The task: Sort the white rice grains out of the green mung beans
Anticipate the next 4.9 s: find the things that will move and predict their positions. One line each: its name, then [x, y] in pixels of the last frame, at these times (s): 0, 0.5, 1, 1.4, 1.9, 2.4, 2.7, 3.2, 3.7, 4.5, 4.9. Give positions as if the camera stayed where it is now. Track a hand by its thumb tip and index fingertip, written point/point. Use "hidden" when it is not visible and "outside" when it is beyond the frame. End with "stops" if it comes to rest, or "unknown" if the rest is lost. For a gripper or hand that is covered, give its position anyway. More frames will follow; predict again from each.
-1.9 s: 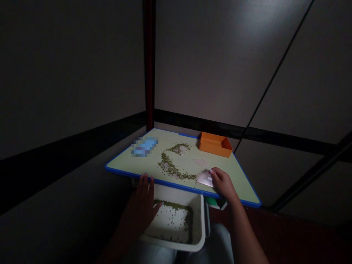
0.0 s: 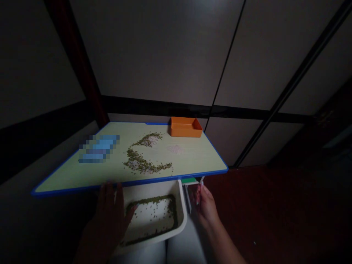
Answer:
clear plastic protractor: [200, 190] [173, 192] [162, 211] [168, 207] [169, 209] [171, 208] [181, 207] [188, 197] [179, 166] [175, 161] [180, 164]
white plastic tub: [150, 214] [146, 214] [147, 215] [152, 211] [150, 215] [157, 213] [161, 211] [169, 209] [170, 208] [157, 214] [164, 211]
left hand: [133, 203]/[121, 184] [127, 203]/[118, 184] [135, 206]/[128, 183] [139, 203]/[131, 184] [140, 203]/[133, 182] [147, 201]/[137, 181] [152, 197]/[142, 177] [160, 196]/[150, 176] [165, 199]/[157, 179] [152, 204]/[146, 181] [157, 200]/[147, 179]
right hand: [201, 183]/[198, 191] [179, 181]/[177, 193] [165, 193]/[167, 204] [173, 189]/[173, 199] [174, 192]/[174, 201] [180, 195]/[180, 203] [186, 192]/[185, 199] [194, 182]/[193, 189] [186, 157]/[186, 164] [185, 154]/[182, 161] [188, 157]/[186, 160]

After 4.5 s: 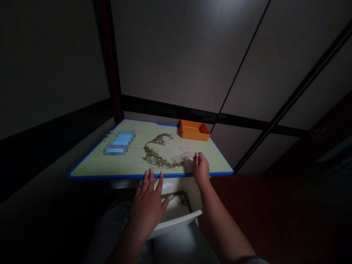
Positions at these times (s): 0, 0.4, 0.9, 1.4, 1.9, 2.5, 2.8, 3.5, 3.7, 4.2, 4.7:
white plastic tub: [172, 205] [177, 203] [177, 203] [179, 200] stops
right hand: [197, 154]/[193, 160] [198, 157]/[196, 160] [196, 158]/[195, 161] [195, 161]/[194, 163] [195, 160]/[194, 163] [199, 159]/[198, 163] [198, 159]/[198, 163] stops

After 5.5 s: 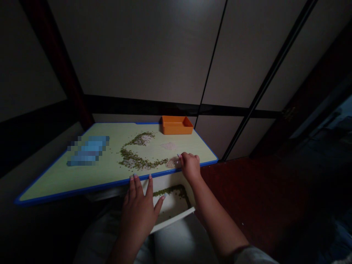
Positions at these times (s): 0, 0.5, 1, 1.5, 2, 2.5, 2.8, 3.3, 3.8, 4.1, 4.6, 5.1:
clear plastic protractor: [173, 163] [174, 162] [173, 161] [170, 163] [173, 162] [171, 162] [170, 162] [168, 163] [169, 165] [168, 164] [164, 164] [164, 165]
right hand: [180, 156]/[181, 160] [181, 156]/[182, 160] [179, 154]/[181, 159] [177, 156]/[178, 160] [180, 156]/[181, 160] [178, 156]/[179, 159] [177, 156]/[178, 160] [174, 157]/[175, 160] [173, 158]/[174, 161] [171, 158]/[173, 161] [169, 159]/[171, 162] [169, 159]/[170, 163]

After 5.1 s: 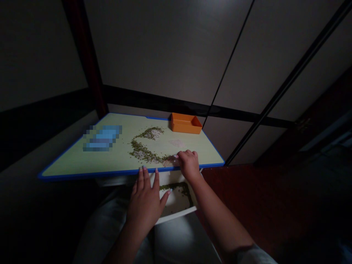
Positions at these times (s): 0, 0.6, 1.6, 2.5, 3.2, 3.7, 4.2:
clear plastic protractor: [171, 161] [172, 161] [166, 166] [166, 167] [176, 165] [184, 160] [181, 161]
right hand: [177, 156]/[177, 159] [178, 156]/[178, 160] [168, 167]/[170, 168] [172, 172]/[164, 165] [182, 166]/[178, 164] [190, 158]/[187, 158] [186, 162]/[182, 160]

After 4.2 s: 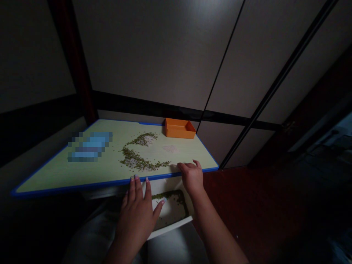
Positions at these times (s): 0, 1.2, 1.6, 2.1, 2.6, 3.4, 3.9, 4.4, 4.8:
clear plastic protractor: [175, 168] [174, 166] [174, 163] [173, 161] [173, 160] [173, 158] stops
right hand: [180, 168]/[176, 167] [178, 167]/[173, 164] [177, 164]/[175, 164] [176, 163]/[176, 164] [177, 160]/[175, 159] [178, 158]/[175, 156] [178, 160]/[174, 156] [176, 161]/[173, 157] [175, 159]/[172, 156]

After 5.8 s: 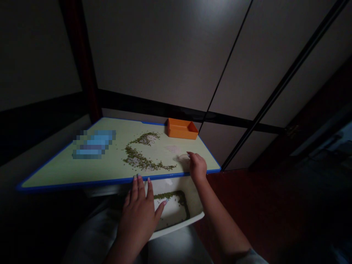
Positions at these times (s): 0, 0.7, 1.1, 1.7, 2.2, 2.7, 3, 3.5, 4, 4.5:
clear plastic protractor: [183, 159] [183, 162] [182, 163] [182, 164] [183, 162] [182, 163] [181, 163] [181, 164] [180, 166] [179, 166]
right hand: [190, 157]/[186, 154] [190, 161]/[186, 158] [190, 162]/[185, 159] [189, 162]/[185, 160] [190, 161]/[187, 158] [189, 161]/[185, 159] [188, 161]/[184, 159] [188, 162]/[184, 161] [187, 163]/[182, 163] [187, 164]/[181, 163]

